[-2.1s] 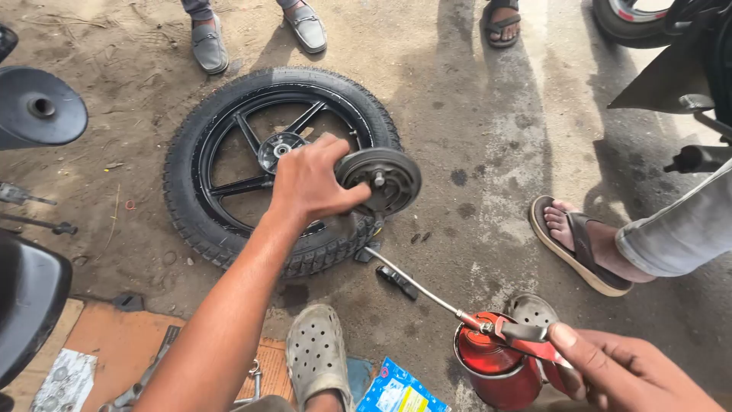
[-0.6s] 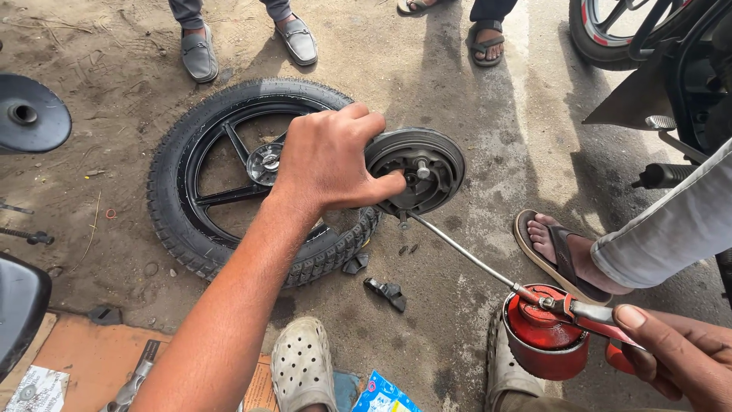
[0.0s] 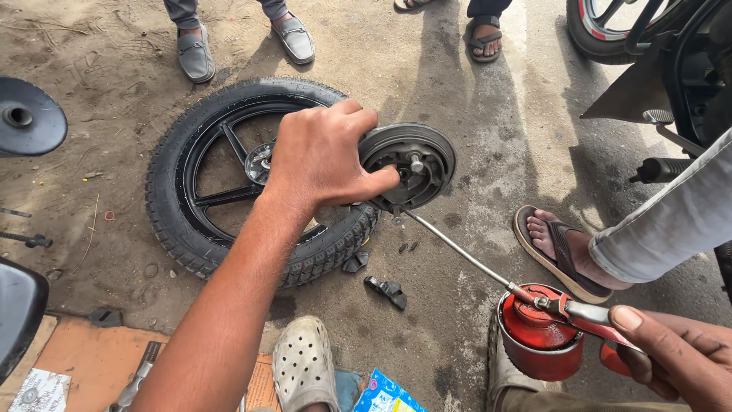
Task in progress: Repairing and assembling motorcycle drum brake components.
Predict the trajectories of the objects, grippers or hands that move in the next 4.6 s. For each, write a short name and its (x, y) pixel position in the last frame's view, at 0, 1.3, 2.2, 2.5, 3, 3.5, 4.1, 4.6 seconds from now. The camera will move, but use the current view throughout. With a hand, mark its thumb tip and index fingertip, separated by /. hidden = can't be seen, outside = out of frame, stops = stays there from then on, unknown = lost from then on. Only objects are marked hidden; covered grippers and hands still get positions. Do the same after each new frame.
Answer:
round metal brake backing plate: (407, 167) (402, 179) (401, 182) (401, 184) (405, 187) stops
red oil can with long spout: (541, 332) (520, 330) (511, 332) (511, 335) (517, 335) stops
left hand: (391, 169)/(362, 136) (389, 179)/(362, 147) (389, 184)/(362, 153) (390, 185)/(364, 153) (394, 187)/(368, 154) (393, 190)/(369, 158) stops
right hand: (623, 307)/(611, 331) (589, 325)/(595, 358) (583, 333)/(587, 359) (585, 329)/(588, 356) (590, 334)/(596, 365) (580, 339)/(580, 361) (580, 335)/(588, 371) (591, 335)/(604, 376)

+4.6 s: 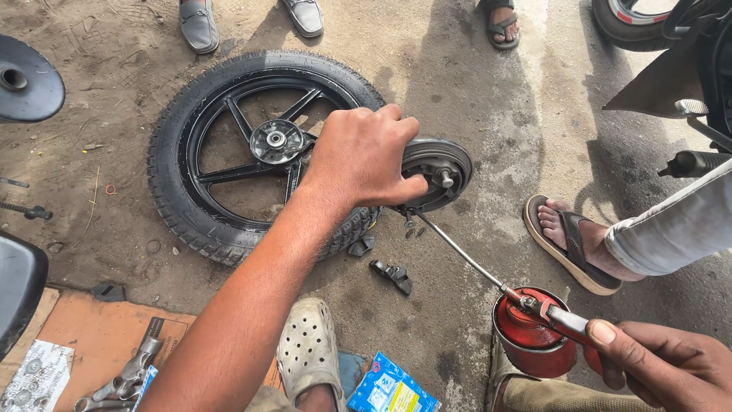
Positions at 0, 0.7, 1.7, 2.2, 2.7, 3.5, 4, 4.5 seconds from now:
round metal brake backing plate: (430, 175) (401, 144) (301, 225) (295, 212) (284, 223) (279, 211) (300, 221) (324, 190)
red oil can with long spout: (535, 332) (527, 356) (463, 244) stops
grey cloth rag: hidden hidden (277, 275) (280, 260) (264, 274) (258, 260) (281, 270) (299, 258)
left hand: (417, 175)/(395, 142) (389, 145)/(365, 125) (290, 223)/(275, 236) (282, 209)/(257, 220) (266, 220)/(255, 234) (269, 211)/(256, 226) (284, 216)/(273, 231) (305, 195)/(316, 208)
right hand: (609, 330)/(619, 371) (544, 347)/(554, 361) (390, 281)/(409, 259) unknown

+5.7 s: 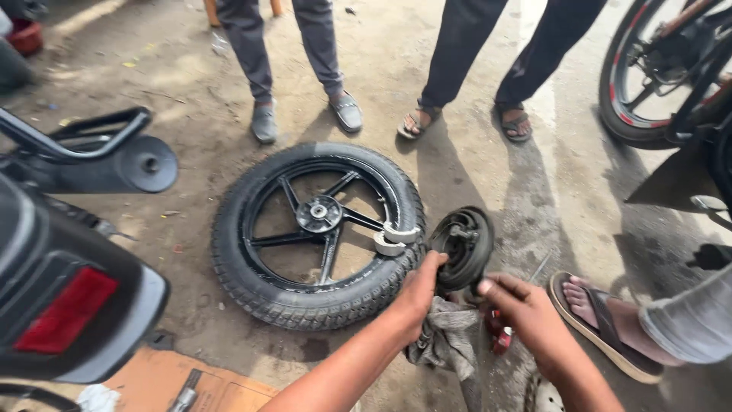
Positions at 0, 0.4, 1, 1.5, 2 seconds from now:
round metal brake backing plate: (460, 248) (380, 232) (339, 292) (359, 291) (362, 295)
grey cloth rag: (446, 341) (321, 351) (321, 355) (328, 332) (332, 333)
left hand: (436, 254)/(456, 264) (353, 239)/(351, 265) (323, 290)/(323, 307) (348, 284)/(335, 291) (350, 289)/(329, 297)
right hand: (488, 278)/(474, 292) (404, 294)/(388, 283) (354, 330)/(345, 336) (359, 323)/(357, 321) (362, 322)/(362, 319)

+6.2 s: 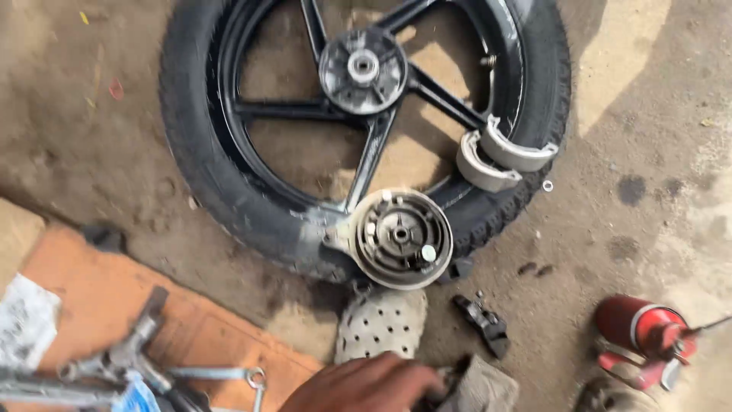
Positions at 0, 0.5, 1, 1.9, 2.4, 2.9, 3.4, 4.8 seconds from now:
curved silver brake shoe: (516, 151) (516, 151) (538, 169) (342, 326) (371, 347) (394, 358) (399, 356) (410, 358)
small dark brake spring: (527, 268) (527, 268) (527, 268) (469, 305) (433, 327) (414, 324) (424, 319) (436, 324)

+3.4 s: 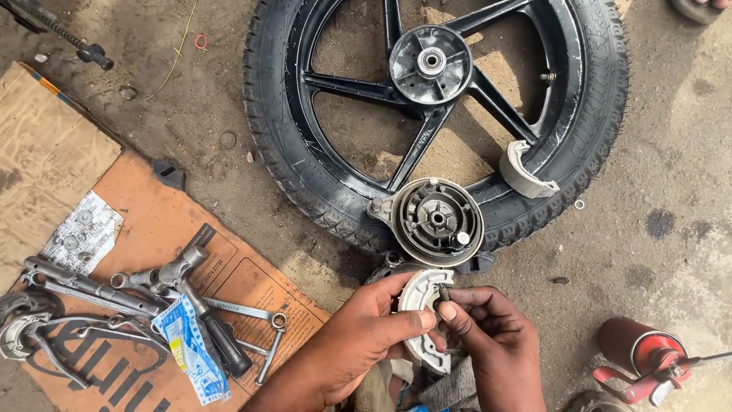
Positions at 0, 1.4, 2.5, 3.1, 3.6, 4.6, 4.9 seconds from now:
curved silver brake shoe: (419, 318) (429, 323) (416, 335) (404, 336) (403, 332) (349, 287) (342, 303)
curved silver brake shoe: (523, 175) (523, 175) (523, 175) (523, 175) (523, 175) (548, 183) (483, 302)
small dark brake spring: (444, 294) (454, 301) (453, 310) (446, 311) (443, 307) hidden hidden
left hand: (431, 316)/(447, 289) (429, 327)/(445, 283) (420, 305)/(429, 289) (425, 301)/(431, 295) (414, 296)/(424, 304) (361, 287)/(367, 272) (373, 298)/(382, 282)
right hand: (450, 307)/(450, 298) (460, 313)/(447, 304) (457, 322)/(457, 305) (454, 326)/(467, 298) (455, 313)/(461, 302) (551, 222)/(580, 199) (529, 344)/(514, 294)

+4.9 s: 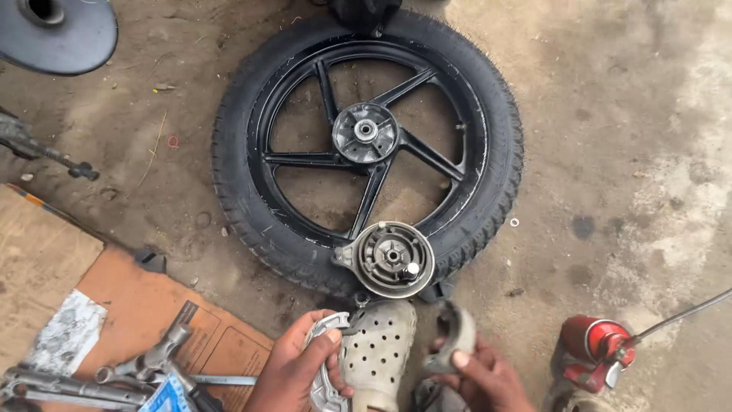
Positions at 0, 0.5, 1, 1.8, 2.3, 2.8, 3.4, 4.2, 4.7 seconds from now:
curved silver brake shoe: (324, 360) (324, 364) (303, 349) (323, 348) (321, 349) (323, 346) (327, 342) (336, 336) (335, 336)
curved silver brake shoe: (454, 338) (380, 365) (350, 352) (371, 351) (372, 356) (375, 351) (375, 356) (377, 347) (378, 350)
left hand: (334, 332)/(343, 322) (338, 351)/(341, 328) (314, 338)/(322, 315) (341, 341)/(340, 311) (343, 333)/(343, 309) (341, 326)/(336, 306) (350, 333)/(333, 312) (358, 345)/(333, 321) (357, 345)/(331, 318)
right hand: (469, 351)/(459, 316) (395, 347)/(368, 339) (372, 353)/(350, 363) (385, 353)/(353, 342) (379, 361)/(356, 354) (383, 359)/(355, 342) (384, 362)/(356, 352) (383, 363)/(357, 362) (386, 362)/(355, 351)

